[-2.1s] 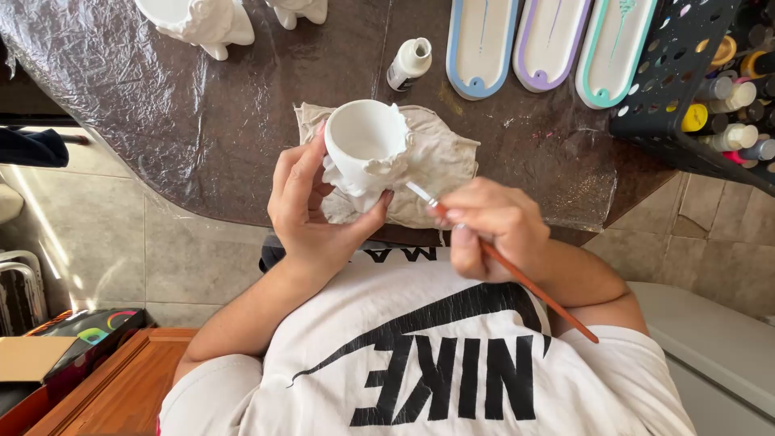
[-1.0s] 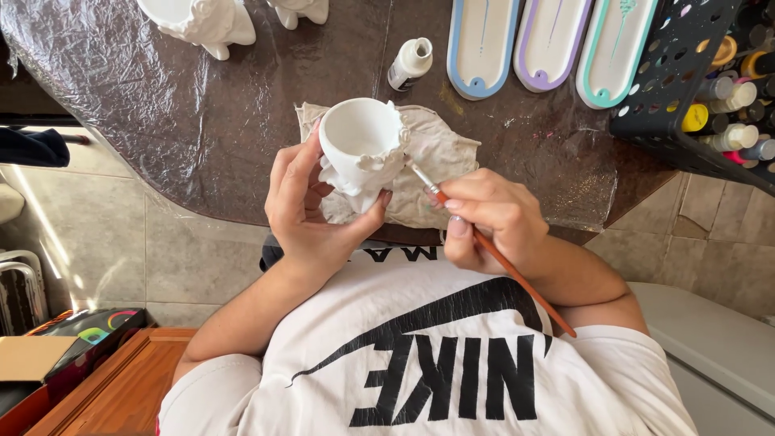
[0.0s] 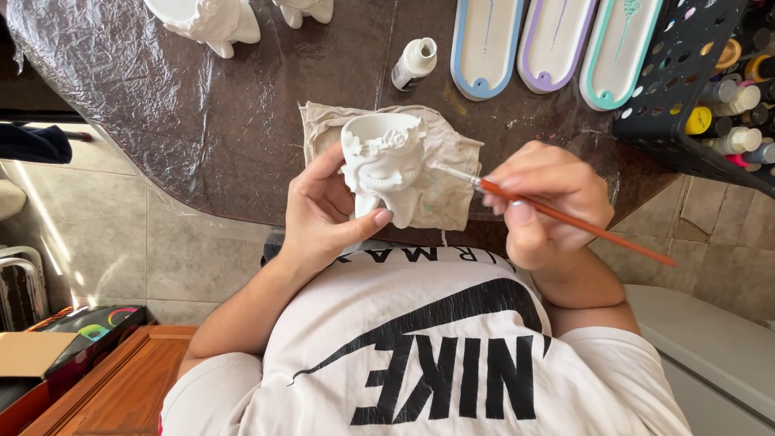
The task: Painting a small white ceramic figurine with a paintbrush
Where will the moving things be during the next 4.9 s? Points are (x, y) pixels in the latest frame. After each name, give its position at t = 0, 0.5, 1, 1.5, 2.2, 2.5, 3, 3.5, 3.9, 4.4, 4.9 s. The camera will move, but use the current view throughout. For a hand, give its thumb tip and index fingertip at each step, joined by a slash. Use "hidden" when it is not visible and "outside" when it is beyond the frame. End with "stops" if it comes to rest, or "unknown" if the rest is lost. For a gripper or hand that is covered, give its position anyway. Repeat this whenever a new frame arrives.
white ceramic figurine pot: (383, 165) (385, 168) (386, 168) (388, 171) (389, 171) (388, 171) (384, 167) (374, 157) (369, 152) (339, 143) (347, 151)
orange-handled paintbrush: (551, 213) (547, 227) (546, 236) (564, 229) (553, 238) (558, 236) (532, 250) (490, 268) (480, 271) (565, 167) (466, 179)
left hand: (389, 213)/(361, 132) (392, 214)/(365, 132) (392, 215)/(365, 133) (394, 218)/(368, 137) (394, 221)/(365, 140) (393, 220)/(364, 140) (392, 214)/(363, 133) (391, 212)/(343, 134) (393, 206)/(329, 127) (355, 189)/(311, 120) (359, 191)/(325, 127)
right hand: (509, 204)/(505, 194) (490, 211)/(484, 212) (492, 219)/(483, 218) (505, 211)/(497, 211) (497, 211)/(488, 214) (498, 206)/(490, 209) (482, 227)/(473, 222) (452, 241)/(443, 232) (445, 242)/(434, 235) (505, 150)/(503, 149) (428, 164)/(421, 170)

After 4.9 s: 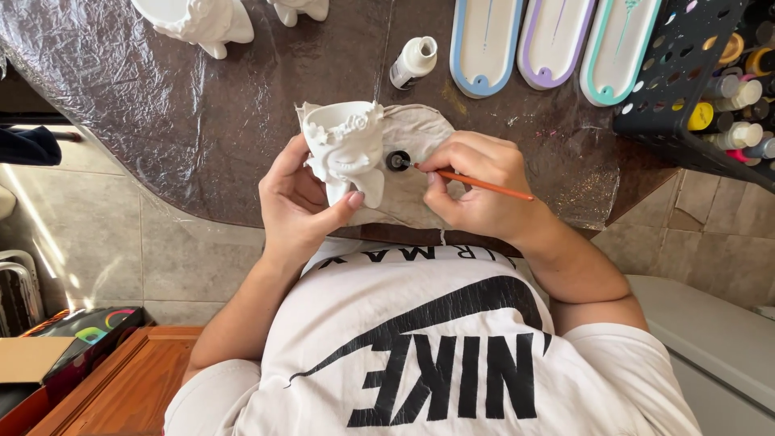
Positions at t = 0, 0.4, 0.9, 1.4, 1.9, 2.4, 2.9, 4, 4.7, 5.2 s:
white ceramic figurine pot: (345, 153) (352, 153) (354, 153) (354, 137) (355, 134) (355, 133) (357, 131) stops
orange-handled paintbrush: (467, 180) (468, 182) (579, 180) (470, 233) (464, 216) (466, 215) (469, 177) (484, 204) (476, 203) (473, 205)
left hand: (358, 193)/(321, 127) (366, 194)/(329, 128) (377, 175)/(305, 129) (370, 160)/(314, 116) (367, 158)/(317, 114) (368, 158)/(319, 112) (368, 158)/(318, 110) (370, 158)/(322, 112) stops
right hand: (428, 166)/(422, 171) (426, 167)/(422, 174) (531, 160)/(532, 150) (438, 208)/(429, 200) (432, 198)/(425, 189) (434, 193)/(425, 188) (428, 168)/(428, 174) (453, 191)/(437, 174) (444, 191)/(427, 177) (443, 190)/(424, 179)

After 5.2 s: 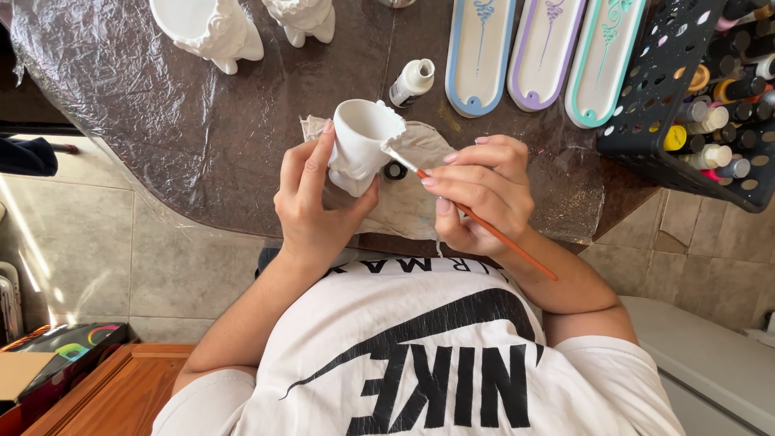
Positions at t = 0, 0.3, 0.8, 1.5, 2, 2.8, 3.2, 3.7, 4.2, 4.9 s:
orange-handled paintbrush: (469, 213) (472, 211) (479, 218) (472, 219) (479, 221) (514, 179) (510, 155) (514, 151) (508, 139) (512, 156)
right hand: (440, 198)/(422, 188) (444, 200)/(427, 186) (447, 201)/(431, 188) (443, 199)/(427, 184) (445, 201)/(431, 186) (477, 170)/(456, 168) (473, 148)/(455, 153) (482, 143)/(462, 148) (481, 133)/(463, 138) (476, 147)/(457, 148)

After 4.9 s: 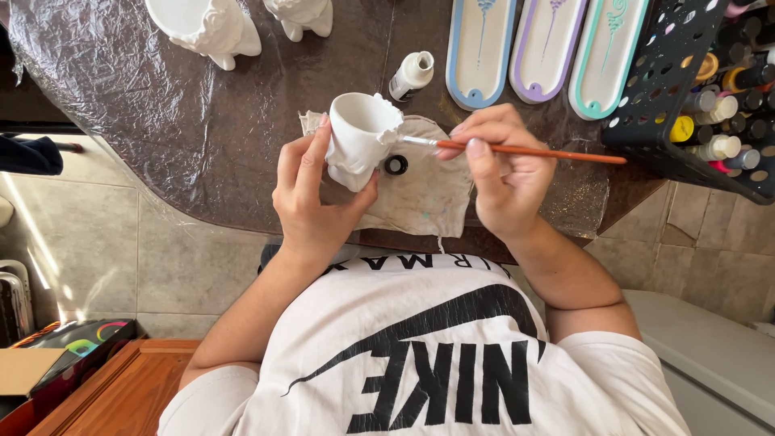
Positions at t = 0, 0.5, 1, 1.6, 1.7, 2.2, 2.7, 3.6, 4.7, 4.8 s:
orange-handled paintbrush: (511, 149) (511, 156) (496, 184) (482, 203) (488, 201) (474, 212) (498, 193) (494, 203) (500, 183) (492, 181)
left hand: (368, 166)/(324, 117) (367, 165)/(323, 118) (366, 165)/(322, 118) (368, 165)/(326, 119) (368, 166)/(326, 120) (369, 166)/(327, 120) (376, 181)/(327, 117) stops
right hand: (474, 140)/(455, 142) (469, 146)/(451, 148) (453, 168)/(437, 167) (446, 184)/(431, 177) (454, 184)/(438, 174) (442, 196)/(428, 181) (464, 183)/(449, 168) (454, 188)/(438, 180) (462, 173)/(446, 164) (454, 167)/(440, 159)

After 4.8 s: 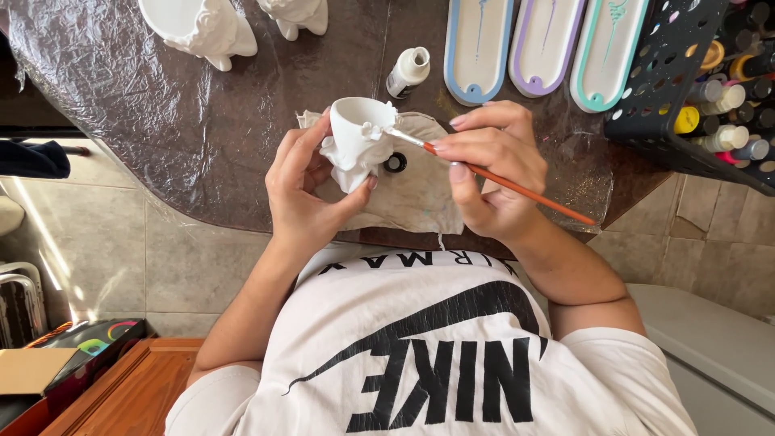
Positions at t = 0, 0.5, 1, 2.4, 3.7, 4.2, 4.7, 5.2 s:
white ceramic figurine pot: (360, 143) (361, 143) (361, 143) (361, 143) (387, 165) stops
orange-handled paintbrush: (489, 176) (491, 176) (485, 192) (481, 195) (467, 235) (464, 237) (458, 236) (474, 231)
left hand: (373, 178)/(328, 115) (374, 178)/(328, 115) (374, 178)/(329, 115) (373, 178)/(328, 114) (402, 210)/(363, 143) (399, 206)/(352, 139) stops
right hand: (451, 163)/(436, 155) (450, 162)/(435, 156) (447, 176)/(432, 165) (445, 180)/(430, 168) (446, 204)/(429, 217) (443, 209)/(429, 220) (436, 209)/(419, 221) (449, 207)/(435, 213)

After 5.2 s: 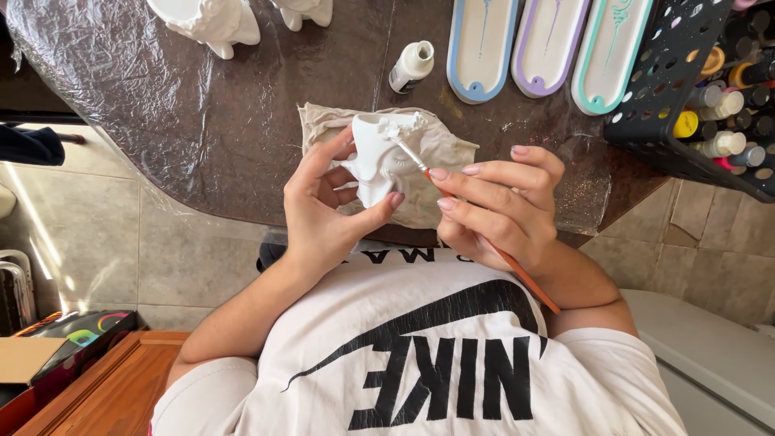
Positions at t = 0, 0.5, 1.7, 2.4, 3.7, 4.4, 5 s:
white ceramic figurine pot: (384, 155) (385, 156) (385, 157) (373, 148) stops
orange-handled paintbrush: (476, 224) (479, 223) (482, 227) (484, 235) (472, 246) (466, 245) (466, 240)
left hand: (399, 197)/(355, 128) (400, 200)/(356, 129) (398, 200)/(355, 130) (394, 185)/(333, 117) (372, 165)/(331, 121) (374, 168)/(335, 122) (375, 167)/(337, 124)
right hand: (451, 200)/(437, 205) (448, 199)/(441, 204) (451, 206)/(445, 211) (453, 210)/(447, 212) (444, 221)/(433, 224) stops

